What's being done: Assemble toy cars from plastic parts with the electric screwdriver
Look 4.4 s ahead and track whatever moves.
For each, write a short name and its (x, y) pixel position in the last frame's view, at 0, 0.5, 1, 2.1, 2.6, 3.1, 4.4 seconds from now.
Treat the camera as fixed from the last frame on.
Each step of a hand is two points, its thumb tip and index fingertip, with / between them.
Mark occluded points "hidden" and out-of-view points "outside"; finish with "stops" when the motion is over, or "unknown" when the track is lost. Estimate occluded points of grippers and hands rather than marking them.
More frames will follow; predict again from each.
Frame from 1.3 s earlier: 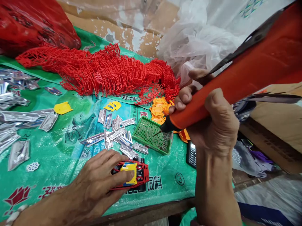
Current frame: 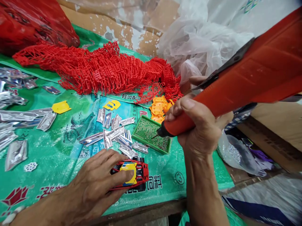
red electric screwdriver: (236, 85) (225, 92) (215, 119) hidden hidden (226, 101) (216, 105)
right hand: (180, 99)/(192, 92) (171, 106)/(181, 99) unknown

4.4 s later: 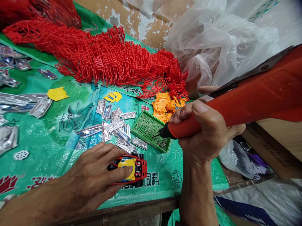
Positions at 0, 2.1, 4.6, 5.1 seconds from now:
red electric screwdriver: (238, 102) (232, 106) hidden hidden
left hand: (120, 174)/(131, 173) (121, 175)/(132, 173) (127, 177)/(128, 169) (127, 176)/(129, 168)
right hand: (193, 101)/(199, 100) (191, 99)/(195, 112) unknown

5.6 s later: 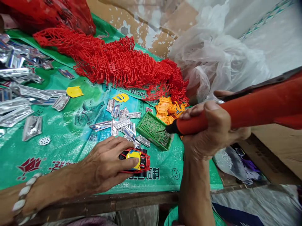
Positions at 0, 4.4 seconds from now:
red electric screwdriver: (245, 108) (241, 63)
red and yellow toy car: (134, 161) (109, 154)
left hand: (128, 166)/(136, 164) (113, 178)/(110, 175)
right hand: (205, 101)/(216, 95) (127, 102)/(118, 99)

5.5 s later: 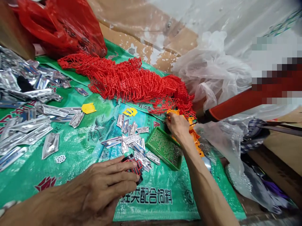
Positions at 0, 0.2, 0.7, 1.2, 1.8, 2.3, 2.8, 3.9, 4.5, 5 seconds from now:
red electric screwdriver: (255, 95) (255, 95) (255, 95) (255, 95) (255, 95) (255, 95) (255, 95) (255, 95) (255, 95) (255, 102)
red and yellow toy car: (130, 173) (129, 177) (122, 182) (119, 181) (122, 181) (124, 183) (124, 180) (129, 185) (128, 184) (130, 181)
orange car shell with blue stripes: (173, 113) (169, 113) (140, 175) (136, 174) (139, 177) (141, 180) (140, 180) (142, 185) stops
left hand: (120, 187)/(141, 185) (115, 188)/(138, 184) (121, 188)/(132, 183) (118, 187)/(128, 189) (115, 185)/(130, 188) (123, 192)/(133, 189) (124, 193)/(129, 187) (134, 195)/(139, 178) (132, 196)/(142, 180) (135, 193)/(142, 179)
right hand: (166, 118)/(167, 117) (167, 115)/(168, 108) (139, 170)/(136, 157) (134, 169)/(132, 155) (136, 171)/(136, 159) (141, 183)/(141, 169) (139, 180)/(140, 166) (157, 176)/(141, 188) (152, 178)/(144, 191) unknown

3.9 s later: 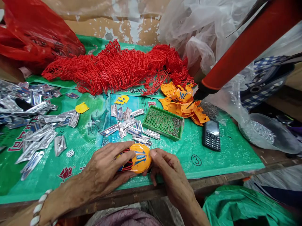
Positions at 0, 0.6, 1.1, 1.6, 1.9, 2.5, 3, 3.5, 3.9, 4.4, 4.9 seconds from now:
red electric screwdriver: (245, 50) (245, 50) (244, 44) (243, 38) (227, 58) (247, 52) (240, 58) (233, 60) (236, 59) (230, 64) (230, 59)
red and yellow toy car: (127, 161) (128, 160) (131, 158) (132, 158) (135, 157) stops
orange car shell with blue stripes: (140, 158) (140, 158) (143, 158) (144, 157) (146, 156) (149, 156) stops
left hand: (134, 167)/(136, 153) (133, 169)/(140, 155) (137, 166)/(142, 154) (138, 166)/(144, 153) (144, 167)/(145, 152) (143, 163)/(148, 151) (144, 163)/(149, 151) (144, 163)/(149, 150) (142, 163)/(147, 152) (143, 165)/(148, 152) (145, 164)/(148, 152)

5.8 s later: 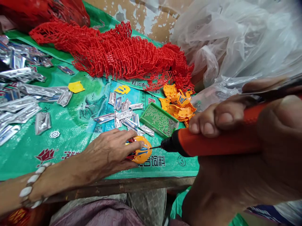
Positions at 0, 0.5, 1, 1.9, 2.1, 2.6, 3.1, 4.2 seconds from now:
red electric screwdriver: (250, 129) hidden (237, 105) (237, 70) (240, 72) (234, 77) (231, 76) (230, 77)

